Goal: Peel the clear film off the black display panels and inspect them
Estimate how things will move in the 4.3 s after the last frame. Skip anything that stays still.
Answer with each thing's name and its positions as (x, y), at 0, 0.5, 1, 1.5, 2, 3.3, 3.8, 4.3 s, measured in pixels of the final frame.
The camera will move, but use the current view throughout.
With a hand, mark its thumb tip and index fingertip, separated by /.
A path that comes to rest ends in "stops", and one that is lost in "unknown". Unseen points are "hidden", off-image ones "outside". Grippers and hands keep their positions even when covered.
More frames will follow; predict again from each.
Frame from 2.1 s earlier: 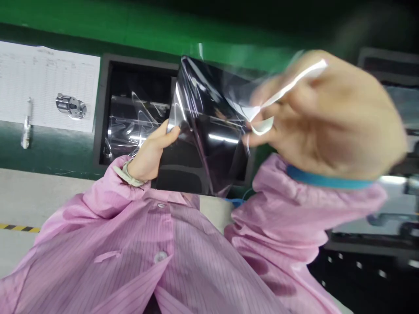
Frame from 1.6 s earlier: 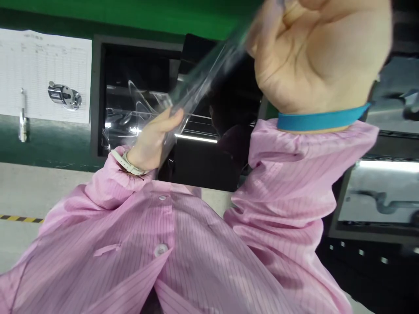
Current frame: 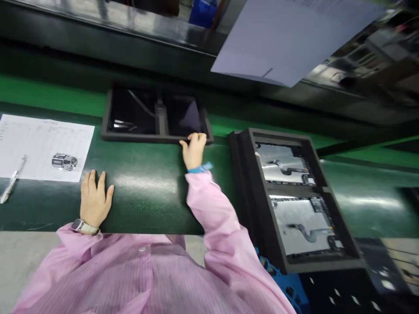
black display panel: (184, 115) (87, 114) stops
dark foam tray: (159, 115) (77, 115) stops
dark foam tray: (296, 192) (296, 192) (297, 192) (208, 201) (165, 191) (159, 198) (164, 186) (164, 186)
black display panel: (283, 164) (283, 164) (286, 158) (177, 176) (132, 184) (132, 189) (136, 181) (145, 175)
left hand: (112, 186)/(104, 173) (112, 185)/(105, 169) (113, 182)/(111, 168) (129, 170)/(138, 171) (78, 205)/(81, 198) (75, 167)/(67, 153) (112, 202)/(106, 180) (107, 196)/(101, 178)
right hand: (180, 142)/(181, 142) (169, 139)/(173, 128) (246, 168)/(257, 163) (178, 229)/(171, 223) (153, 230)/(146, 226) (149, 226)/(152, 216) (146, 185)/(160, 176) (160, 182)/(165, 178)

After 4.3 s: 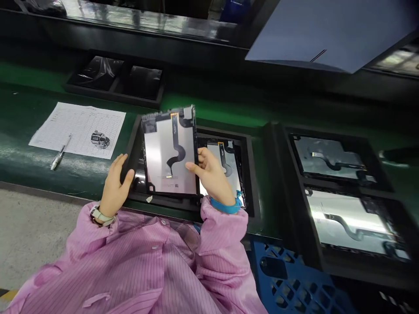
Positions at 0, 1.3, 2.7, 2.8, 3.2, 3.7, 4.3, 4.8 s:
black display panel: (170, 152) (176, 177) (173, 177) (173, 178) (168, 182) (170, 178) (169, 177) (173, 177)
clear protective film: hidden (176, 176) (169, 223) (169, 224) (172, 214) (174, 197) (168, 200) (173, 173)
left hand: (133, 170)/(128, 155) (167, 184)/(166, 175) (154, 190)/(156, 176) (154, 191)/(154, 176) (153, 193)/(156, 180) (157, 186)/(158, 178) (158, 179)/(157, 173) (159, 178)/(160, 166)
right hand: (184, 161)/(190, 159) (215, 187)/(215, 192) (205, 269)/(227, 266) (204, 265)/(229, 265) (222, 228)/(231, 237) (212, 203)/(218, 213) (181, 250)/(187, 242) (199, 173)/(201, 151)

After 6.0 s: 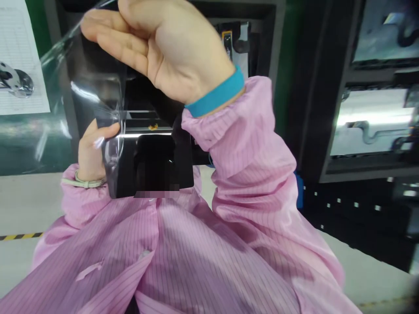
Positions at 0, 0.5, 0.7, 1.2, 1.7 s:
black display panel: (144, 131) (146, 120) (148, 116) (142, 104) (137, 90)
clear protective film: (82, 100) (94, 121) (113, 108) (100, 104) (104, 88)
right hand: (136, 4)/(134, 15) (127, 119)/(115, 107) (132, 128)/(120, 118) (203, 147)/(189, 129) (208, 143)/(201, 106)

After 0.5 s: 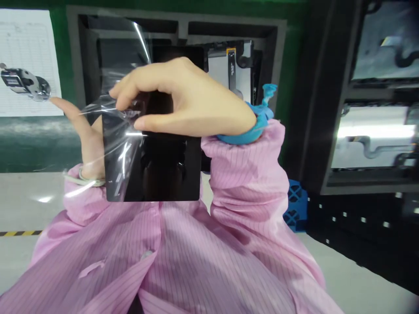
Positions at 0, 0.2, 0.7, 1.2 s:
black display panel: (153, 126) (154, 122) (150, 112) (147, 99)
clear protective film: (108, 126) (124, 115) (111, 110) (116, 96)
right hand: (137, 126)/(128, 115) (141, 134)/(131, 124) (206, 154)/(192, 137) (210, 150)/(205, 116)

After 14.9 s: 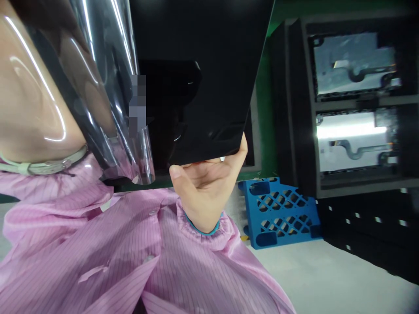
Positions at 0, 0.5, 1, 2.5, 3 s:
black display panel: (157, 74) (139, 15) (146, 17) (150, 124) (149, 135)
clear protective film: hidden (92, 34) (115, 24) (150, 142) (146, 144)
right hand: (169, 164)/(229, 125) (164, 162)/(190, 132) (174, 154)/(181, 134) (190, 160)/(185, 160) (180, 166)/(181, 165)

